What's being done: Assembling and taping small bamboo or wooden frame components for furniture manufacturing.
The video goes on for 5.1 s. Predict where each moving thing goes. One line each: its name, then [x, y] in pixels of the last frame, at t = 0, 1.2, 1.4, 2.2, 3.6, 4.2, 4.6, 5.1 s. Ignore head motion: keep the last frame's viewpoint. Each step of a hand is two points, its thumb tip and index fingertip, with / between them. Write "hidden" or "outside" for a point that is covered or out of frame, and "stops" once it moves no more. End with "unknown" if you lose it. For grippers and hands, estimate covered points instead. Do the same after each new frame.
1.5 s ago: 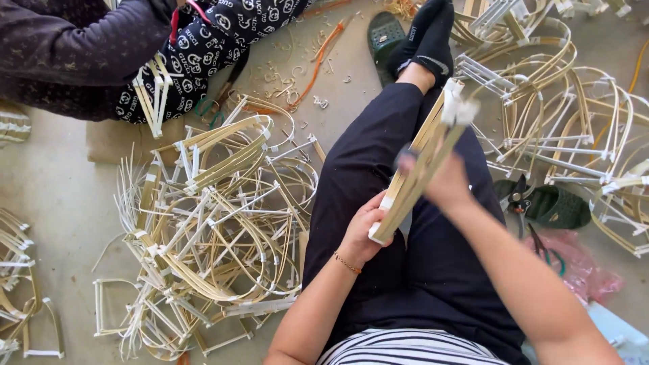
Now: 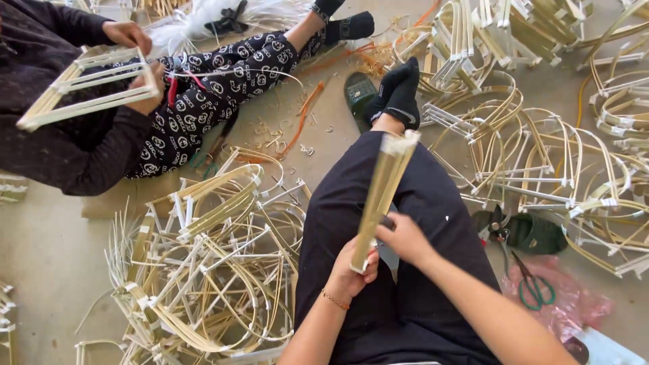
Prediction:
U-shaped bamboo frame with white crossbars: [383, 201] [412, 171] [415, 202] [402, 197] [348, 193] [374, 213] [373, 257] [366, 262]
dark gray sanding pad: [386, 223] [418, 217] [418, 225] [439, 151] [395, 218] [388, 215] [420, 212] [459, 207]
left hand: [373, 243]/[377, 234] [348, 244]/[341, 220] [367, 238]/[379, 227] [377, 251]/[386, 234] [380, 249]/[387, 229] [376, 245]/[381, 234] [378, 249]/[384, 233] [376, 252]/[384, 240]
right hand: [379, 215]/[381, 212] [406, 221]/[401, 212] [402, 221]/[396, 219] [409, 169]/[410, 162] [387, 219]/[388, 204] [377, 216]/[387, 205] [383, 227]/[384, 215] [449, 215]/[465, 191]

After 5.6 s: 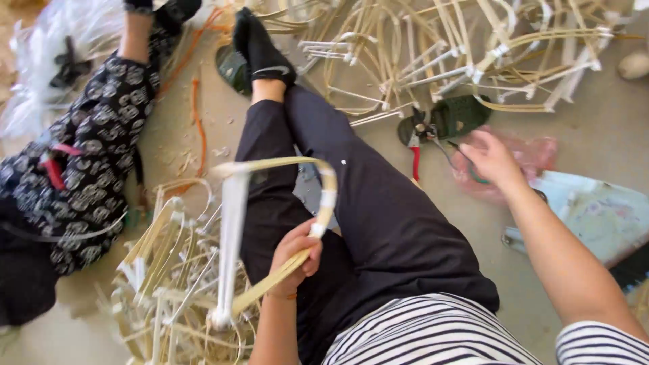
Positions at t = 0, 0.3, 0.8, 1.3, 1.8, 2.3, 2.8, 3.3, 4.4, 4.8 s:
U-shaped bamboo frame with white crossbars: [272, 228] [319, 208] [316, 218] [319, 236] [315, 244] [331, 226] [196, 289] [160, 274] stops
U-shaped bamboo frame with loose crossbars: hidden hidden hidden hidden hidden hidden hidden [401, 76] [360, 197] [338, 195]
dark gray sanding pad: [450, 172] [495, 180] stops
left hand: [309, 236]/[319, 214] [339, 252]/[356, 245] [255, 228]/[251, 217] [248, 228]/[243, 207] [248, 231]/[244, 210] [284, 271]/[265, 241] [141, 343]/[134, 330] [265, 218]/[226, 208] [256, 193]/[291, 179] [270, 203]/[258, 184]
right hand: [466, 151]/[472, 135] [358, 187]/[347, 149] [349, 198]/[346, 196] [353, 268]/[350, 244] [351, 273]/[346, 254] [361, 203]/[351, 200] [373, 196]/[362, 180] [404, 126]/[401, 124] [392, 150]/[396, 147] [379, 144]/[357, 146]

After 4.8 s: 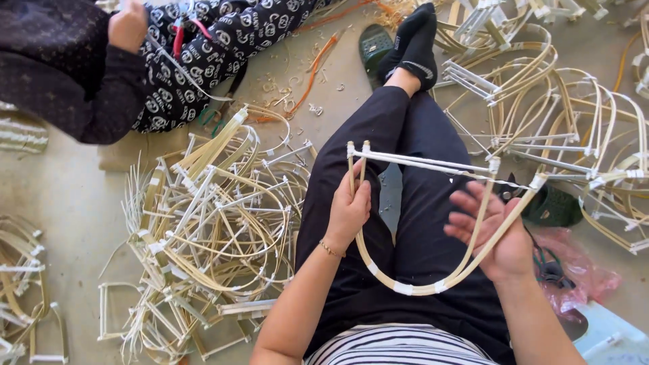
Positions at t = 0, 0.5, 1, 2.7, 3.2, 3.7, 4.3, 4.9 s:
U-shaped bamboo frame with loose crossbars: [436, 218] [407, 221] [409, 270] [384, 253] [385, 219] [386, 193] outside hidden
left hand: [368, 185]/[365, 162] [385, 187]/[385, 157] [456, 300]/[437, 278] [405, 306]/[384, 294] unknown
right hand: [520, 200]/[485, 187] [540, 192]/[563, 160] [473, 304]/[475, 295] [501, 351]/[512, 337] [583, 82]/[623, 37] [430, 241]/[422, 233] outside [531, 245]/[544, 234]

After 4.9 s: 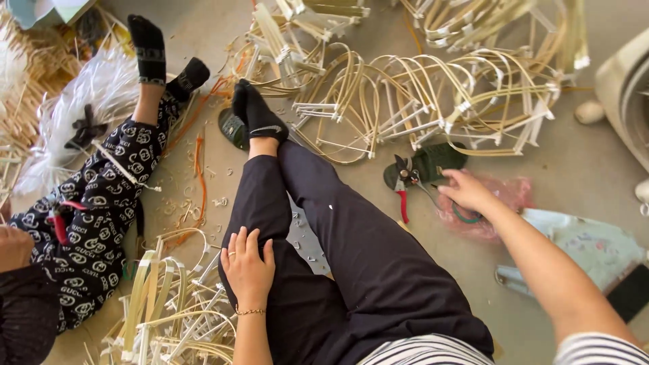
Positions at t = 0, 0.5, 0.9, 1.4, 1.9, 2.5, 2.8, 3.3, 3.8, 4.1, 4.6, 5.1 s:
U-shaped bamboo frame with white crossbars: [497, 106] [503, 114] [360, 158] [299, 259] [298, 253] [291, 245] [291, 242] [301, 237] [318, 207] [316, 206] [307, 239] [304, 250]
left hand: [269, 240]/[254, 230] [264, 236]/[251, 229] [329, 220]/[332, 198] [272, 270]/[277, 268] [282, 260]/[287, 272] [272, 247]/[279, 255] [270, 235]/[281, 244] [278, 231]/[284, 225] [282, 242]/[276, 221] [303, 281]/[307, 274] [249, 250]/[223, 234] [235, 245]/[235, 230]
right hand: [443, 190]/[445, 174] [462, 151]/[472, 147] [337, 249]/[332, 243] [306, 249]/[308, 246] [301, 246]/[319, 248] [283, 256]/[270, 239] [288, 252]/[273, 231] [295, 242]/[282, 224] [339, 188]/[332, 166] [358, 142]/[335, 157] [350, 189]/[334, 203] [352, 260]/[341, 253]

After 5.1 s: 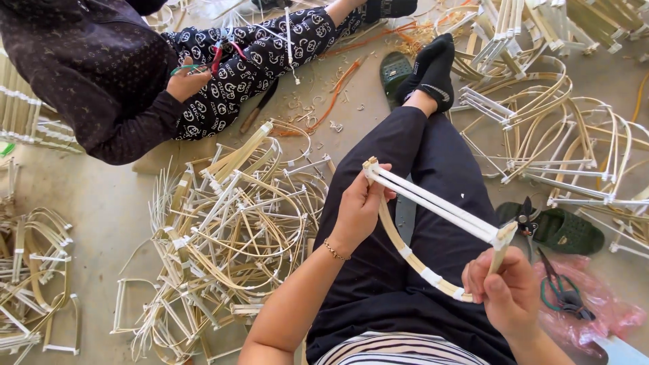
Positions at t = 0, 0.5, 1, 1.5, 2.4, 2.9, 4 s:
U-shaped bamboo frame with white crossbars: [436, 231] [442, 224] [426, 269] [422, 275] [434, 180] [441, 166] [423, 184]
left hand: [382, 179]/[388, 167] [390, 207]/[389, 179] [473, 217]/[496, 180] [467, 209]/[494, 193] [390, 181]/[398, 166] [406, 213]/[414, 205] [417, 235]/[429, 223]
right hand: [499, 280]/[485, 264] [474, 230]/[471, 221] [440, 229]/[432, 226] [438, 240]/[426, 235] [482, 239]/[502, 206] [478, 249]/[492, 222] [548, 315]/[560, 300]

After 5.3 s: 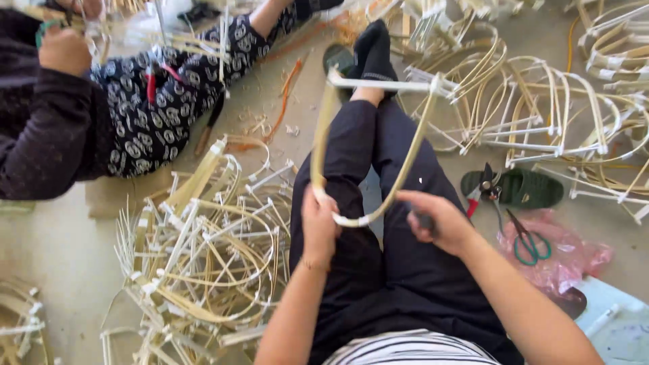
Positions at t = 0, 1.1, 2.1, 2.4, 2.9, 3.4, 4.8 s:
U-shaped bamboo frame with white crossbars: [373, 147] [424, 183] [420, 195] [384, 182] [208, 206] stops
U-shaped bamboo frame with white crossbars: hidden hidden hidden hidden [474, 117] [467, 120] [428, 165]
dark gray sanding pad: [422, 219] [425, 151] [426, 170] [442, 199] [578, 259] stops
left hand: [334, 204]/[333, 186] [387, 234]/[398, 211] [388, 243]/[400, 219] [357, 230]/[363, 220] [211, 275]/[190, 271] [342, 200]/[322, 175] [373, 195]/[362, 164]
right hand: [408, 209]/[396, 203] [406, 170]/[415, 157] [410, 180]/[421, 159] [431, 203]/[439, 188] [506, 214]/[528, 198] [470, 149]/[494, 149] [480, 210]/[477, 193]

